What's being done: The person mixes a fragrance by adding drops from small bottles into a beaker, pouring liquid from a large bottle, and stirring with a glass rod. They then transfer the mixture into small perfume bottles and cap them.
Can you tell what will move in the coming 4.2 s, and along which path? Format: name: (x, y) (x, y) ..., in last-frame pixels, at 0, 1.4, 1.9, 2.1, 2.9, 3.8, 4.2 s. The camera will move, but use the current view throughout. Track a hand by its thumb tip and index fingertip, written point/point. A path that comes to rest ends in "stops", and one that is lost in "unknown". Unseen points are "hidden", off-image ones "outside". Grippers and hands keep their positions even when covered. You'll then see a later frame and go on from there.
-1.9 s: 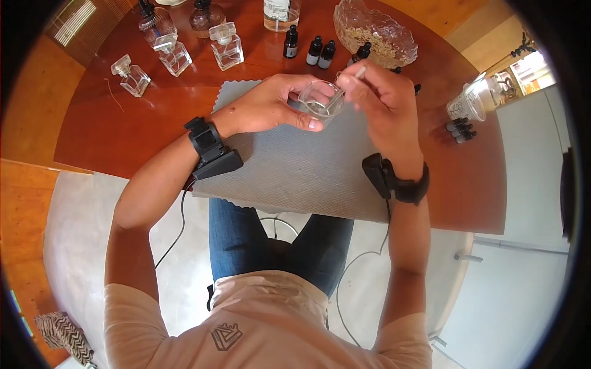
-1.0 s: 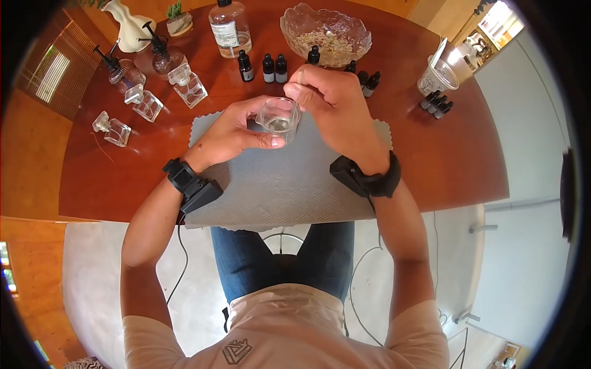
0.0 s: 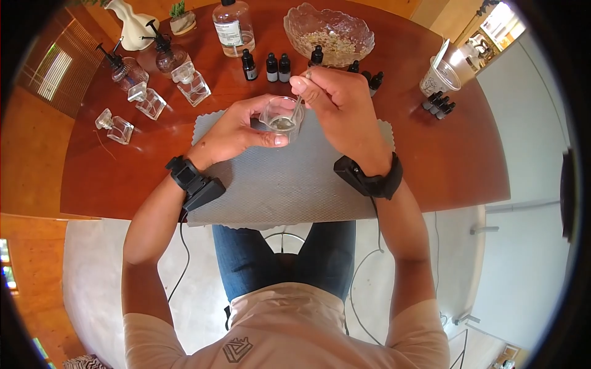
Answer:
glass stirring rod: (299, 99) (293, 109) (294, 106) (292, 108) (291, 101) (295, 99) (299, 100)
right hand: (293, 84)/(310, 97) (289, 103)/(295, 108) (290, 100)/(295, 103) (288, 102)/(296, 105) (288, 94)/(293, 100) (292, 95)/(297, 101) (297, 97)/(300, 103)

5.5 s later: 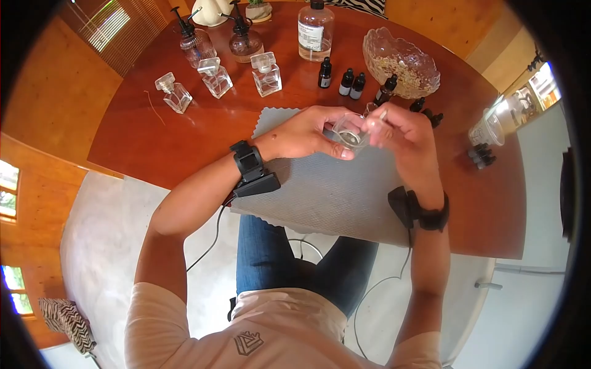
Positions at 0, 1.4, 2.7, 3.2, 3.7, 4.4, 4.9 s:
right hand: (373, 117)/(374, 125) (374, 113)/(376, 122) (373, 118)/(378, 124) (380, 109)/(380, 116) (378, 113)/(377, 117) (383, 110)/(380, 115) (379, 115)/(378, 121)

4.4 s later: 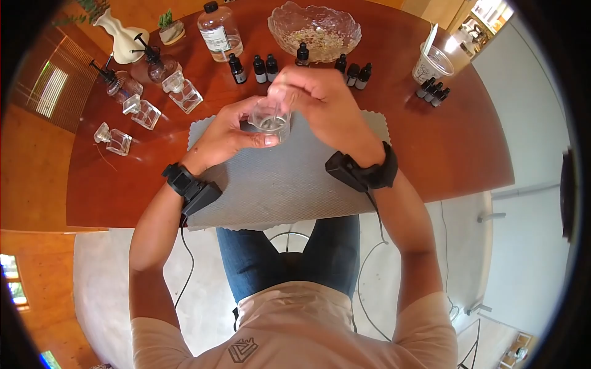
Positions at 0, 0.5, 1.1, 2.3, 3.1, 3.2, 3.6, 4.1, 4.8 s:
glass stirring rod: (278, 108) (278, 105) (278, 101) (285, 98) (279, 101) (285, 95) (280, 102) stops
right hand: (281, 84)/(284, 90) (278, 91)/(282, 97) (280, 94)/(284, 98) (280, 88)/(290, 94) (279, 92)/(290, 99) (281, 86)/(290, 93) (278, 97)/(287, 103) (278, 94)/(285, 100) (278, 91)/(285, 95)

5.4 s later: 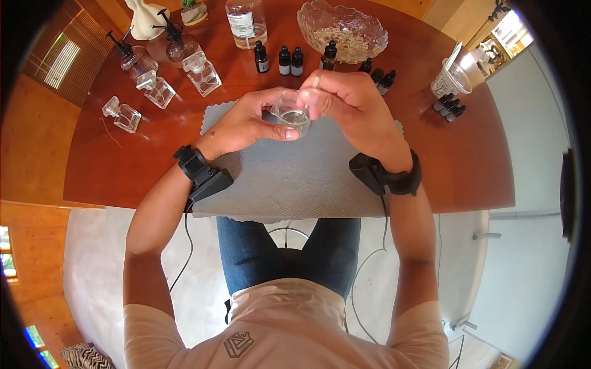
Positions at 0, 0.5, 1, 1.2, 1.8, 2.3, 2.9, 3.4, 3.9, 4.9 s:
right hand: (308, 92)/(312, 98) (310, 86)/(315, 96) (314, 79)/(316, 88) (312, 83)/(312, 90) (309, 90)/(310, 94) (312, 84)/(310, 92) (304, 94)/(305, 101) (316, 85)/(316, 92) (308, 88)/(310, 97) (311, 88)/(315, 95)

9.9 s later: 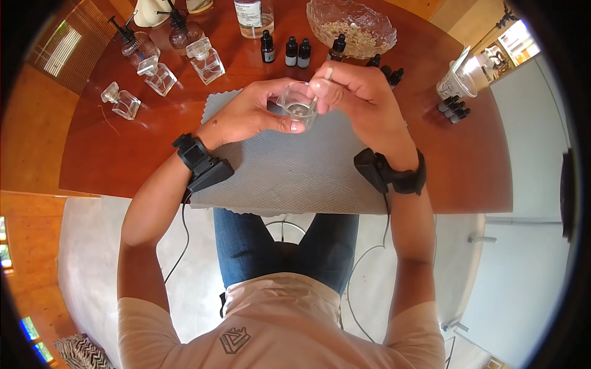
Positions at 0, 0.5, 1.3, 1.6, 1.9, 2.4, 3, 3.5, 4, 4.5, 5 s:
glass stirring rod: (319, 92) (318, 93) (318, 90) (320, 89) (319, 91) (317, 90) (314, 93) (310, 93) (319, 91) (320, 84) (312, 81)
right hand: (318, 80)/(323, 89) (318, 80)/(323, 92) (319, 80)/(320, 89) (320, 76)/(325, 87) (318, 78)/(322, 88) (320, 75)/(323, 82) (315, 82)/(316, 92) (314, 85)/(315, 92) (317, 79)/(318, 88) (321, 71)/(321, 81) (324, 65)/(318, 74)

